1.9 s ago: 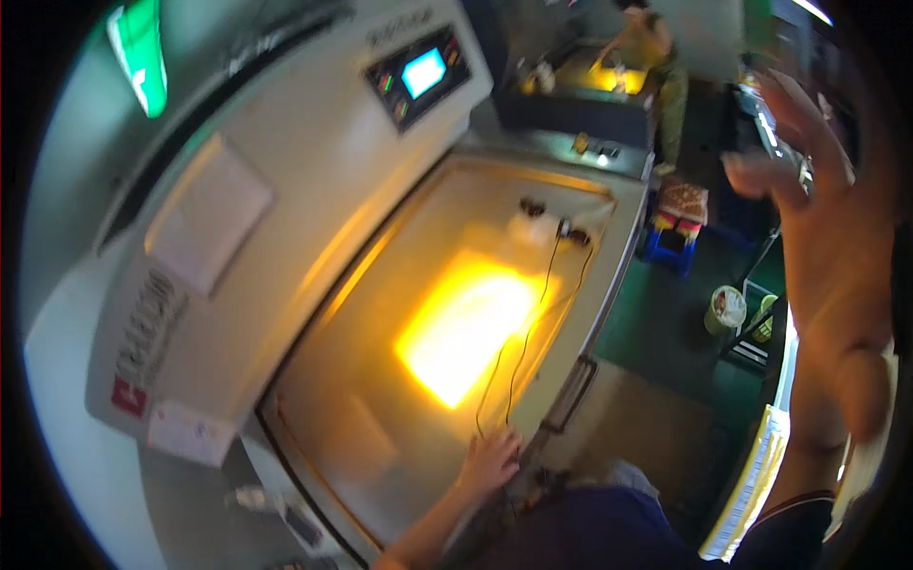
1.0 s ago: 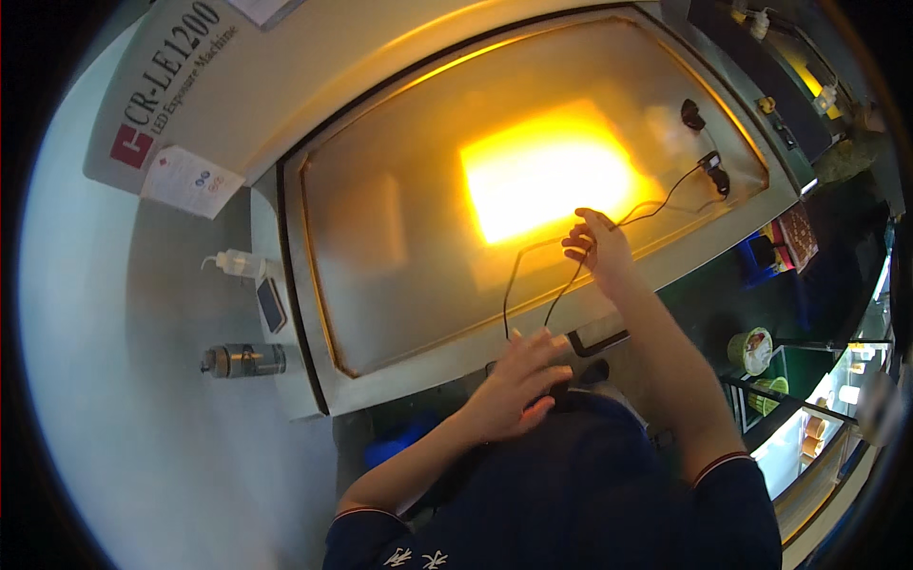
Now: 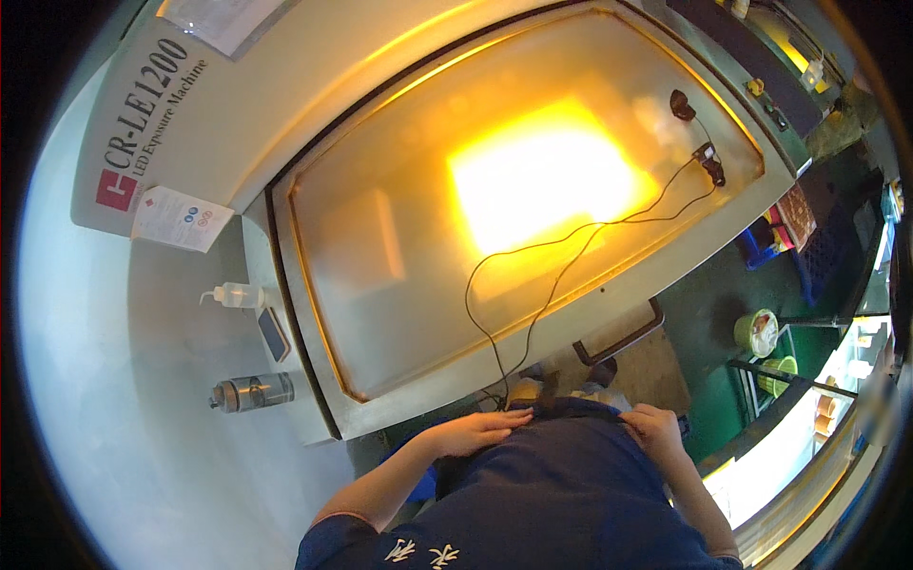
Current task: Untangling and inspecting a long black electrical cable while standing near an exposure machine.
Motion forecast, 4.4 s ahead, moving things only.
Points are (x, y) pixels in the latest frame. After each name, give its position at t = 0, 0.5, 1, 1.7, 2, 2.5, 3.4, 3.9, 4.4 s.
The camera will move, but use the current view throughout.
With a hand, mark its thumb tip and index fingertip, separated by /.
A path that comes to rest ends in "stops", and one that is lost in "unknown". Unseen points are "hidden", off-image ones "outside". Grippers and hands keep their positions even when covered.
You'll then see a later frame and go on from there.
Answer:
black cable with strap-mounted module: (488, 256) (488, 256) (522, 246) (358, 379) (355, 415) (266, 424) (328, 348) (360, 423) (375, 411)
black cable with strap-mounted module: (559, 278) (559, 278) (559, 278) (420, 316) (454, 338) (384, 361) (469, 315) (495, 301) (531, 307)
small black cable tie: hidden hidden hidden hidden hidden (405, 547) (443, 500) (462, 475) (454, 482)
left hand: (512, 436)/(530, 418) (459, 455)/(477, 450) (522, 345)/(505, 313) (362, 424)/(363, 400) (395, 470)/(399, 463) (314, 509)/(311, 500) (482, 474)/(491, 470) (468, 485)/(461, 467) (462, 490)/(450, 472)
right hand: (625, 424)/(624, 417) (537, 409)/(535, 399) (580, 333)/(574, 333) (443, 173)/(436, 164) (299, 133)/(295, 138) (149, 224)/(163, 239) (289, 141)/(291, 153) (405, 117)/(402, 129) (519, 159)/(509, 170)

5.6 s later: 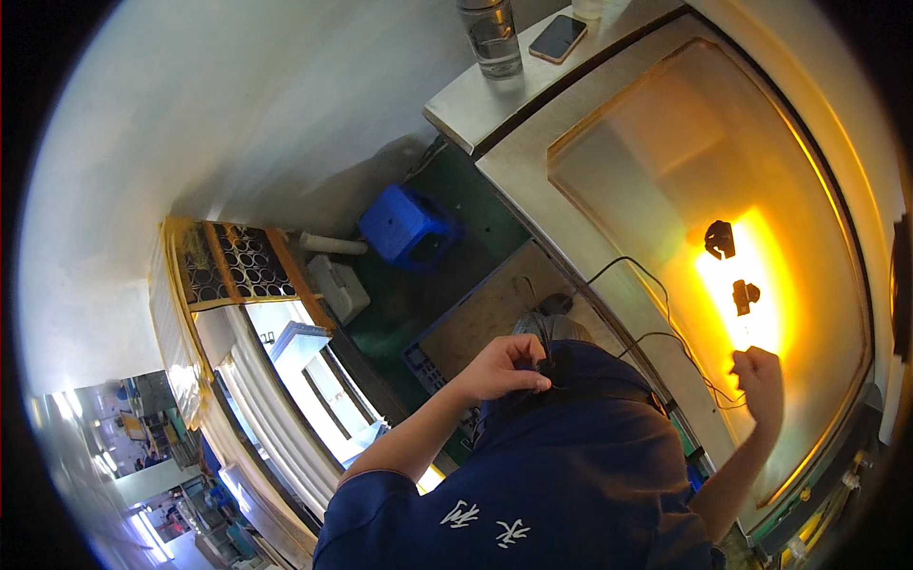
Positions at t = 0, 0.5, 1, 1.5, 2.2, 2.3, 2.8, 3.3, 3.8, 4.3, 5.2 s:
black cable with strap-mounted module: (625, 258) (637, 264) (631, 268) (641, 289) (669, 260) (672, 259) (670, 269) (685, 271) (681, 265) (696, 265) (669, 266)
black cable with strap-mounted module: (678, 339) (698, 369) (698, 369) (690, 368) (690, 341) (692, 341) (689, 341) (692, 334) (695, 336) (697, 338) (681, 323)
small black cable tie: (546, 369) (549, 372) (543, 379) (547, 399) (584, 356) (586, 360) (597, 377) (617, 353) (621, 348) (631, 351) (801, 361)
left hand: (545, 382)/(540, 367) (539, 379)/(550, 377) (542, 377)/(553, 382) (552, 391)/(559, 379) (575, 388)/(565, 379) (584, 390)/(578, 381) (577, 395)/(569, 396) (592, 384)/(589, 386) (599, 368)/(594, 388) (600, 361)/(587, 370) (580, 355)/(596, 366)
right hand: (735, 354)/(732, 370) (588, 392)/(591, 378) (582, 393)/(581, 378) (562, 411)/(560, 390) (594, 358)/(601, 362) (584, 359)/(595, 353) (621, 389)/(615, 378) (587, 363)/(593, 354) (616, 374)/(612, 368) (634, 370)/(635, 375) (776, 377)/(794, 372)

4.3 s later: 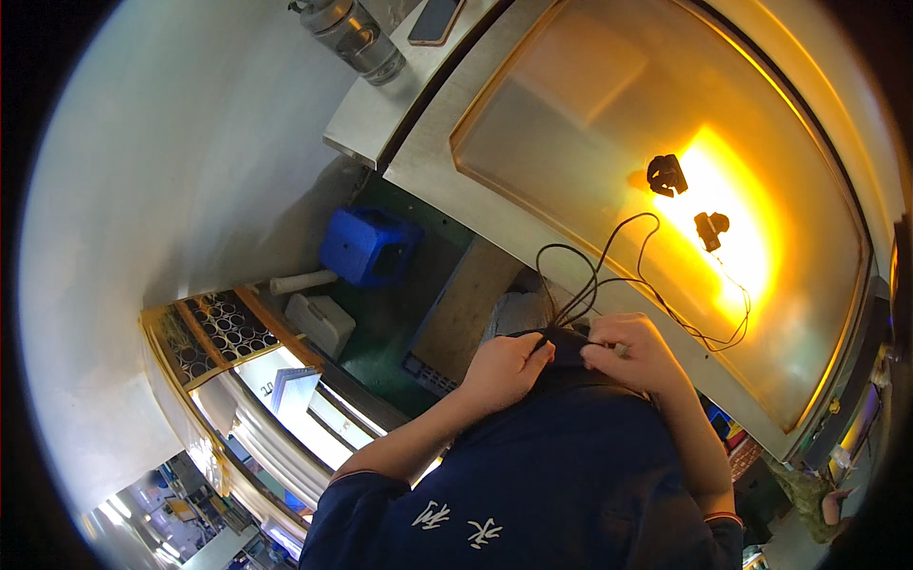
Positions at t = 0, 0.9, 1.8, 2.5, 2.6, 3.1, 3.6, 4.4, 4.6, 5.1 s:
black cable with strap-mounted module: (635, 217) (600, 228) (550, 277) (530, 255) (517, 258) (552, 285) (464, 328) (491, 276) (470, 253) (463, 181)
black cable with strap-mounted module: (656, 296) (629, 289) (624, 286) (613, 273) (592, 311) (624, 284) (717, 336) (674, 351) (651, 356) (651, 385)
small black cable tie: (565, 342) (793, 281) (802, 250) stops
left hand: (553, 346)/(545, 356) (521, 351)/(546, 355) (471, 328)/(470, 342) (466, 313)/(493, 308) (450, 300)/(471, 294) (508, 308)/(513, 323) (399, 308)/(405, 322) (369, 223)/(374, 235) (391, 195)/(402, 213) (222, 246)/(242, 267)
right hand: (586, 352)/(591, 355) (769, 304)/(789, 294) (562, 358)/(560, 352) (573, 342)/(567, 319) (610, 330)/(605, 310) (656, 292)/(661, 278) (797, 322)/(808, 312) (753, 380)/(756, 366) (700, 393)/(701, 359) (650, 384)/(654, 376)

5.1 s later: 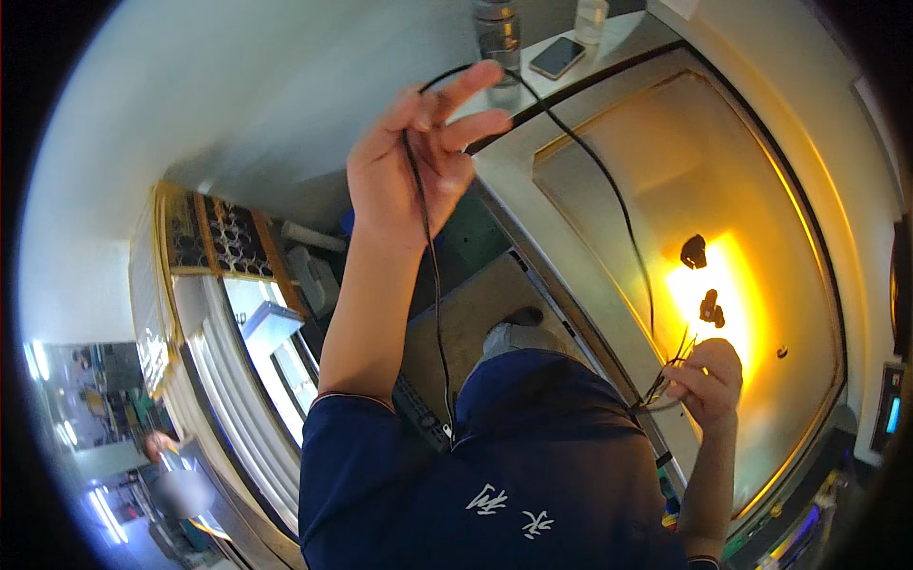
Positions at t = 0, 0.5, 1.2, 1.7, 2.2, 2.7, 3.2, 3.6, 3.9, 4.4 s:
black cable with strap-mounted module: (599, 164) (542, 178) (717, 125) (741, 128) (649, 234) (626, 229) (619, 178) (635, 259) (653, 239) (672, 240)
black cable with strap-mounted module: (663, 385) (673, 375) (739, 375) (740, 436) (703, 404) (723, 357) (680, 288) (680, 288) (680, 288) (654, 302)
left hand: (407, 101)/(418, 125) (397, 103)/(427, 98) (726, 8)/outside outside (615, 293)/(638, 296) (576, 237)/(585, 279) (621, 184)/(629, 198) (698, 228)/(693, 237) (633, 275)/(628, 276) (638, 267)/(640, 264)
right hand: (661, 385)/(670, 373) (690, 420)/(704, 410) (755, 433)/(764, 422) (761, 507)/(772, 495) (729, 429)/(740, 422) (753, 295)/(746, 306) (775, 251)/(767, 249) (598, 312)/(615, 277) (588, 321)/(594, 303) (595, 288)/(606, 271)

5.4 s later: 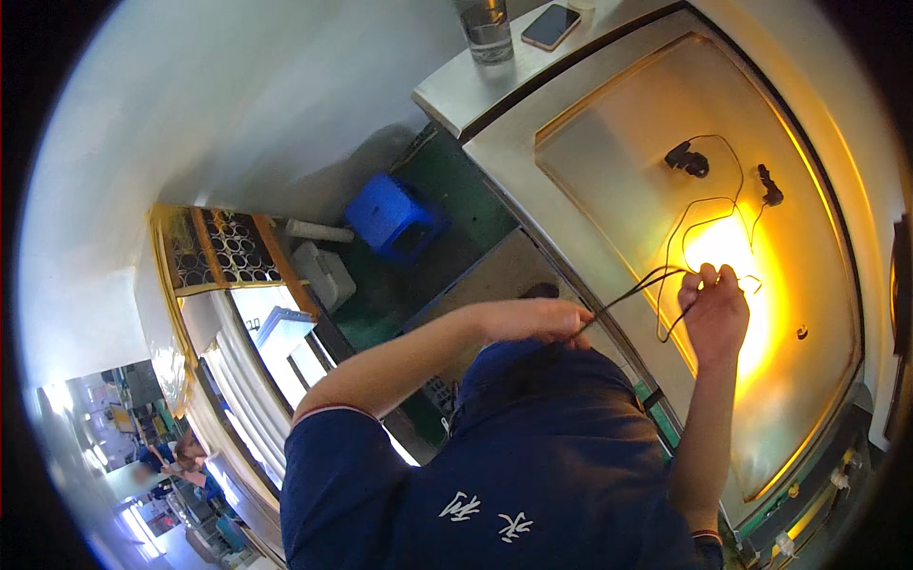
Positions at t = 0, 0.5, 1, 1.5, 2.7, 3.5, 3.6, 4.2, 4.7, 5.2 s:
black cable with strap-mounted module: (642, 282) (552, 279) (576, 332) (543, 237) (577, 252) (636, 250) (637, 242) (668, 221) (656, 233) (666, 238)
black cable with strap-mounted module: (663, 306) (592, 295) (652, 278) (659, 241) (664, 267) (712, 260) (725, 281) (713, 274) (713, 266) (734, 285)
left hand: (581, 313)/(591, 323) (502, 317)/(508, 338) (555, 352)/(548, 357) (554, 325)/(569, 284) (542, 344)/(532, 366) (566, 318)/(563, 343) (572, 311)/(569, 335) (569, 332)/(560, 342) (569, 334)/(561, 346) (583, 308)/(574, 329)
right hand: (704, 282)/(702, 280) (675, 312)/(657, 311) (597, 345)/(597, 322) (560, 251)/(549, 260) (664, 250)/(670, 215) (772, 232)/(773, 226) (765, 257)/(764, 243) (724, 221)/(741, 187) (738, 191)/(745, 191) (797, 240)/(801, 243)

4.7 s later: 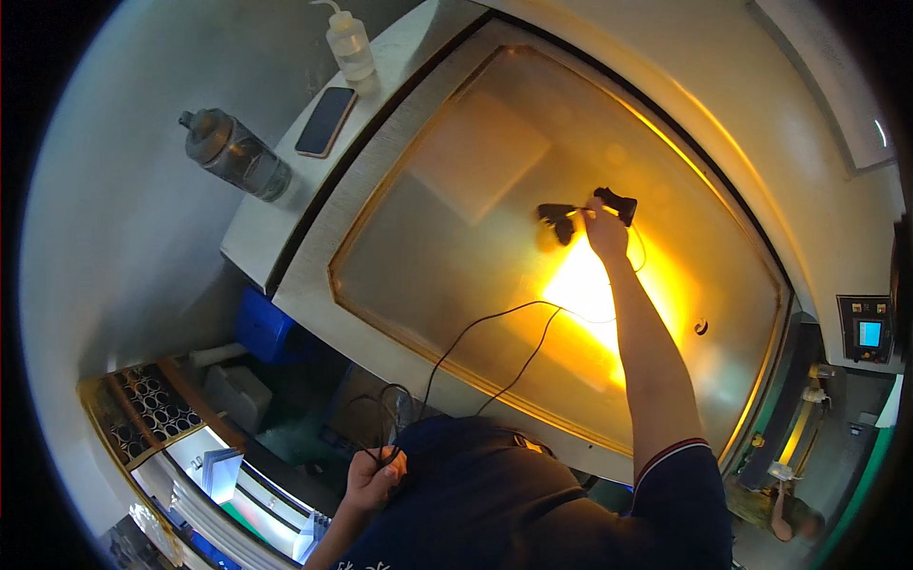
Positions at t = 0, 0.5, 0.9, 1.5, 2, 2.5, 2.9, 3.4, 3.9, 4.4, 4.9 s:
black cable with strap-mounted module: (471, 325) (490, 318) (492, 314) (480, 338) (415, 391) (405, 388) (418, 377) stops
black cable with strap-mounted module: (535, 352) (571, 356) (562, 350) (519, 400) (511, 392) (500, 401) (513, 391) (515, 383) (510, 371) stops
small black cable tie: (700, 328) (693, 325) (688, 323) (544, 403) (400, 459) (386, 450) (403, 447) (402, 441) (416, 442) (405, 435) (403, 442)
left hand: (393, 471)/(399, 473) (400, 444)/(406, 455) (388, 439)/(387, 452) (418, 431)/(425, 444) (406, 458)/(416, 451) (398, 457)/(412, 462) (399, 442)/(413, 449) (390, 435)/(403, 452) (411, 448)/(428, 467) (400, 435)/(408, 451) (413, 450)/(417, 452)
right hand: (579, 212)/(589, 207) (670, 228)/(676, 225) (677, 328)/(689, 320) (547, 384)/(547, 383) (410, 453)/(402, 452) (425, 469)/(393, 456) (433, 460)/(431, 443) (432, 451)/(425, 441) (426, 425)/(421, 417) (436, 438)/(424, 421) (422, 448)/(431, 449)

